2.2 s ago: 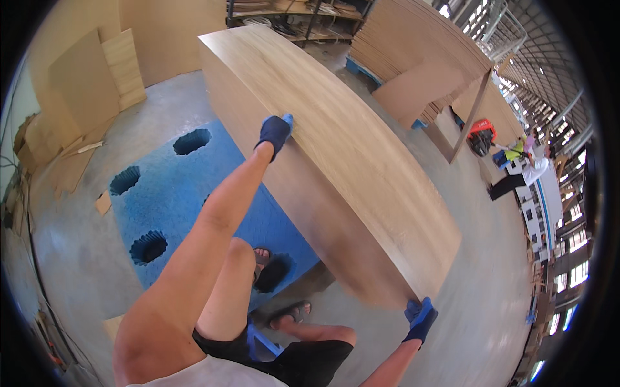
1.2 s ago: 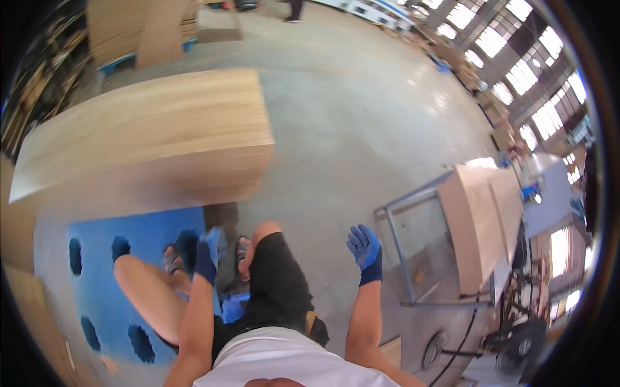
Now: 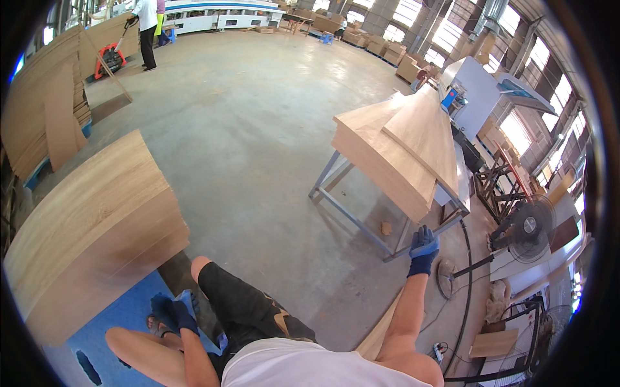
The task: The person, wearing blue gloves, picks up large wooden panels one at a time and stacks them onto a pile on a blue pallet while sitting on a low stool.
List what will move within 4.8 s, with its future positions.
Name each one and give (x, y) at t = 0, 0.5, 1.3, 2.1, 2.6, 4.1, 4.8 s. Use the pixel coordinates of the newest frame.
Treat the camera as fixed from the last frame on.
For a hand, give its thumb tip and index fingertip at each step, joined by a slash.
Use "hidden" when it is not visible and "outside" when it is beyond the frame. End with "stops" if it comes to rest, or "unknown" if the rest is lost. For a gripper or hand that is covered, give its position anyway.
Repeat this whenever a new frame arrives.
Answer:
light oak wooden panel: (426, 131) (418, 149) (222, 220) (134, 258) (81, 249) (54, 233) (66, 224)
left hand: (188, 291)/(192, 292) (189, 287)/(194, 290) (69, 315)/(63, 296) unknown
right hand: (438, 233)/(430, 226) (462, 215)/(449, 212) (452, 236)/(429, 221) (319, 205)/(314, 192) (203, 214)/(200, 217) (169, 174)/(172, 181) (168, 177)/(168, 186)

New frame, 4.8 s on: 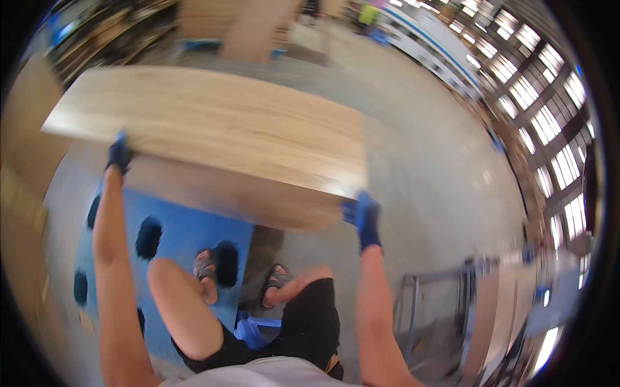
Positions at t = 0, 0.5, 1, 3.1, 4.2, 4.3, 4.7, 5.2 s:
light oak wooden panel: (218, 121) (242, 119) (242, 119) (242, 119) hidden hidden hidden hidden
light oak wooden panel: hidden (524, 311) (524, 311) (290, 253) (202, 125) (198, 120) (178, 121) (201, 125)
left hand: (126, 129)/(133, 142) (248, 218)/(252, 225) (278, 277)/(280, 280) (77, 213)/(82, 202) (110, 133)/(116, 149) (110, 129)/(115, 145) (114, 123)/(118, 138) (111, 123)/(116, 139)
right hand: (364, 192)/(355, 197) (405, 281)/(396, 274) (448, 371)/(446, 362) (441, 316)/(436, 298) (371, 203)/(367, 204) (369, 198)/(364, 201) (369, 189)/(363, 194) (372, 193)/(367, 193)

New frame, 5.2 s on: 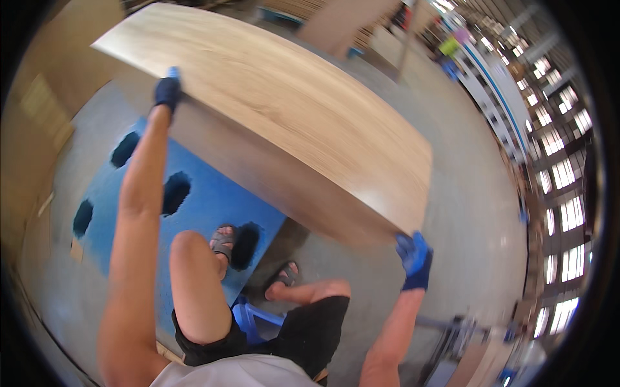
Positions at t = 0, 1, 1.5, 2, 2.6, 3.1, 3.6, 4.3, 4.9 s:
light oak wooden panel: (286, 106) (353, 140) (353, 140) (353, 140) (353, 140) (353, 140) (353, 140) hidden hidden
light oak wooden panel: hidden (486, 383) (486, 383) outside (428, 345) (365, 337) (330, 203) (307, 124) (288, 98)
left hand: (175, 66)/(175, 84) (252, 144)/(251, 152) (332, 302)/(330, 303) (359, 319)/(357, 321) (357, 355)/(363, 356) (123, 190)/(139, 174) (123, 136)/(133, 123) (178, 89)/(182, 103) (190, 74)/(187, 92)
right hand: (420, 234)/(414, 232) (407, 291)/(400, 282) outside outside outside outside (414, 313)/(415, 302) (428, 260)/(419, 257) (424, 231)/(415, 231)

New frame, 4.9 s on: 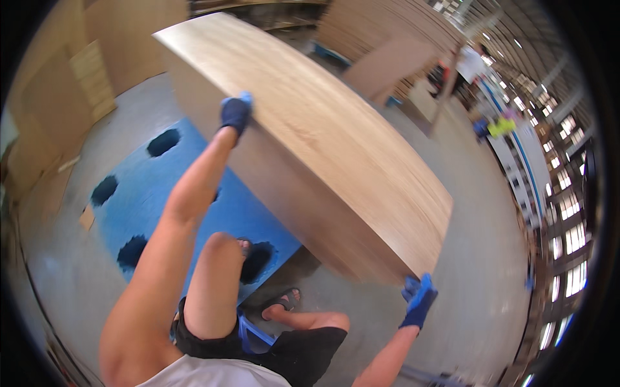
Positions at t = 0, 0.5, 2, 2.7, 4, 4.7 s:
light oak wooden panel: (329, 135) (321, 128) (392, 187) stops
light oak wooden panel: hidden hidden hidden hidden outside (378, 279)
left hand: (246, 92)/(239, 107) (246, 90)/(240, 104) (299, 324)/(298, 327) (302, 315)/(302, 316) (215, 187)/(253, 193) (164, 118)/(177, 113)
right hand: (427, 276)/(418, 276) (427, 273)/(417, 275) outside unknown

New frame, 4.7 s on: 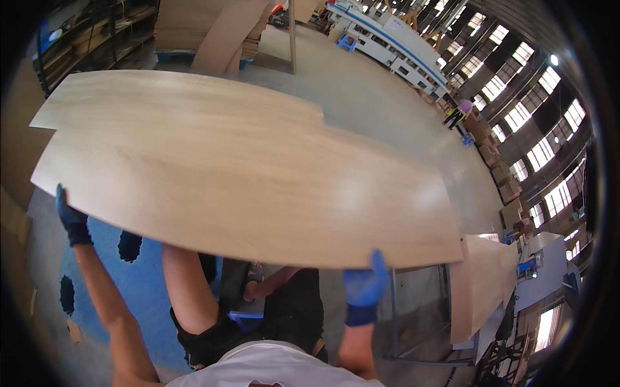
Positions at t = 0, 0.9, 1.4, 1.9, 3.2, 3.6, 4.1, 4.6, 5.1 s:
light oak wooden panel: (247, 184) (188, 122) (162, 116) (177, 117) (262, 125) stops
light oak wooden panel: hidden hidden hidden hidden (515, 281) (515, 281) (515, 281) (495, 303) (487, 303)
left hand: (64, 188)/(72, 178) (101, 132)/(107, 149) (108, 121)/(111, 136) (108, 121)/(108, 137) (266, 273)/(267, 275) (246, 272)/(250, 276) (259, 276)/(259, 279) (269, 276)/(268, 280) (382, 299)/(386, 307)
right hand: (376, 254)/(370, 240) (338, 179)/(333, 185) (333, 169)/(327, 177) (332, 169)/(327, 179) (456, 322)/(456, 315) (464, 326)/(462, 318) (458, 346)/(454, 337) (474, 365)/(471, 352) (420, 342)/(406, 333)

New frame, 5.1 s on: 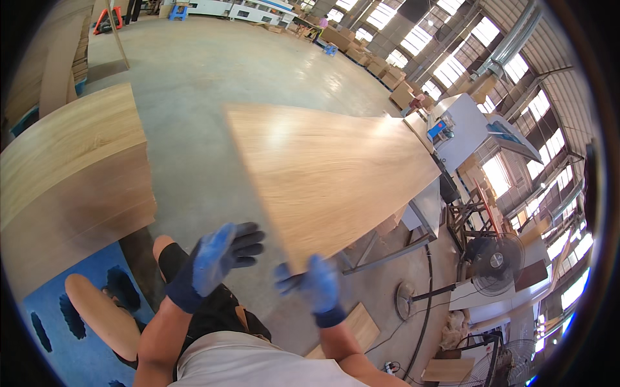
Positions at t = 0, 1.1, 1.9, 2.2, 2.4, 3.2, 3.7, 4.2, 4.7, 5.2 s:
light oak wooden panel: (325, 169) (47, 219) (33, 178) (38, 176) (32, 171) (26, 170) (22, 173) (38, 162) (48, 151) (48, 151)
right hand: (319, 257)/(296, 255) (307, 214)/(310, 197) (178, 158)/(173, 160) (165, 144)/(165, 151) (153, 133)/(153, 142) (146, 128)/(147, 137) (144, 129)/(143, 137) (140, 128)/(140, 141) (186, 160)/(186, 163) (342, 230)/(337, 227)

